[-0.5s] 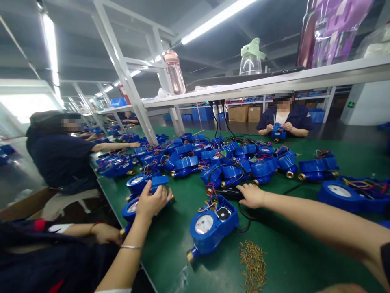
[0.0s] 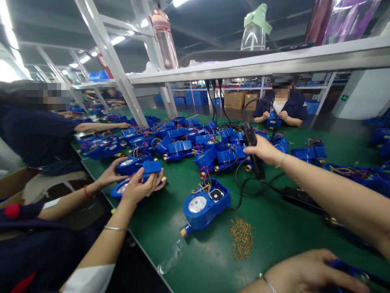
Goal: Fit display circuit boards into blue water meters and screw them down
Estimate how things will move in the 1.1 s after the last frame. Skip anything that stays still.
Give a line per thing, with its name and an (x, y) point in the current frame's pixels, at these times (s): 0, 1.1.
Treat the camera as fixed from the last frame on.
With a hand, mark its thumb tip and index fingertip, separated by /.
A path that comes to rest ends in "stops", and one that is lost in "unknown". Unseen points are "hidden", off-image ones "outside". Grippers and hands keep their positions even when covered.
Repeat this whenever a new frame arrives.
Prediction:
black electric screwdriver: (253, 151) (277, 173)
blue water meter with fitted display: (356, 278) outside
left hand: outside/(359, 288) outside/(384, 292)
right hand: (242, 142)/(243, 139) (267, 168)/(268, 164)

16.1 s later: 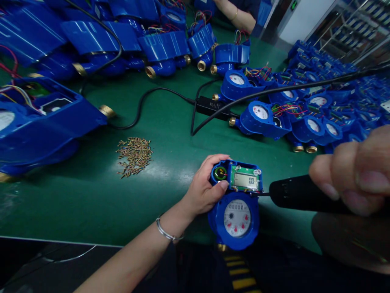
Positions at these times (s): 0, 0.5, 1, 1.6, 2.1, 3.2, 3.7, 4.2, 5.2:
black electric screwdriver: hidden hidden hidden (207, 124) (214, 134) (223, 133) stops
left hand: (229, 186)/(227, 158) (225, 182)/(226, 156) (224, 185)/(228, 155) (204, 163)/(223, 160) (211, 163)/(227, 162) (217, 168)/(226, 159) (214, 176)/(213, 159) (225, 175)/(215, 160) (227, 175)/(217, 162)

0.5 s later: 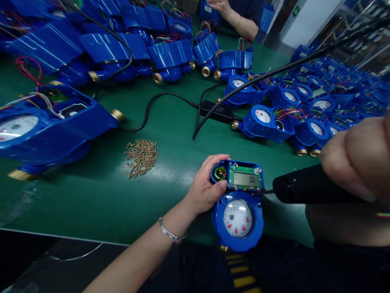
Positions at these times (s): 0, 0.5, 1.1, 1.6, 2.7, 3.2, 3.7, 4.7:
black electric screwdriver: hidden hidden (211, 126) (218, 137) (227, 136) stops
left hand: (229, 184)/(229, 158) (228, 186)/(231, 158) (208, 165)/(227, 162) (215, 164)/(230, 164) (221, 170)/(229, 161) (218, 177)/(217, 161) (228, 177)/(219, 162) (230, 176)/(221, 164)

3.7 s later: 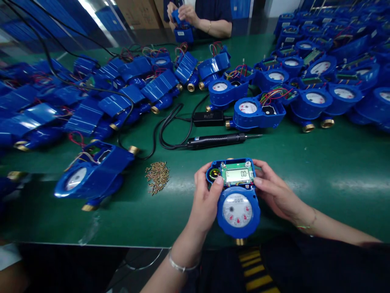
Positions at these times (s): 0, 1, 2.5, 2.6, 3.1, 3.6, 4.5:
blue water meter with fitted display: (236, 198) (234, 194) (236, 190) (237, 190) (237, 193) (235, 197) (266, 180)
left hand: (219, 177)/(213, 165) (221, 176)/(214, 166) (222, 175)/(214, 165) (222, 175)/(214, 165) (222, 176)/(214, 166) (210, 175)/(212, 167) unknown
right hand: (253, 180)/(248, 164) (252, 182)/(247, 162) (255, 173)/(246, 162) (251, 178)/(246, 163) (255, 176)/(247, 163) (253, 176)/(247, 163) (275, 216)/(284, 170)

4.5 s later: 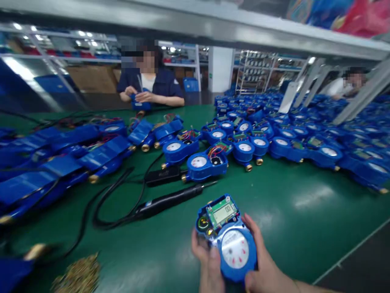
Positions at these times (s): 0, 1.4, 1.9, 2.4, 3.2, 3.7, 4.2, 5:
blue water meter with fitted display: (230, 238) hidden (281, 174) (281, 174) (281, 174) (281, 174) (281, 174) hidden
blue water meter with loose wires: (206, 165) (206, 165) (206, 165) (202, 174) (196, 178) outside outside hidden
green display circuit board: (219, 151) (219, 151) (219, 151) (216, 155) (217, 154) (182, 219) (134, 267) (82, 290)

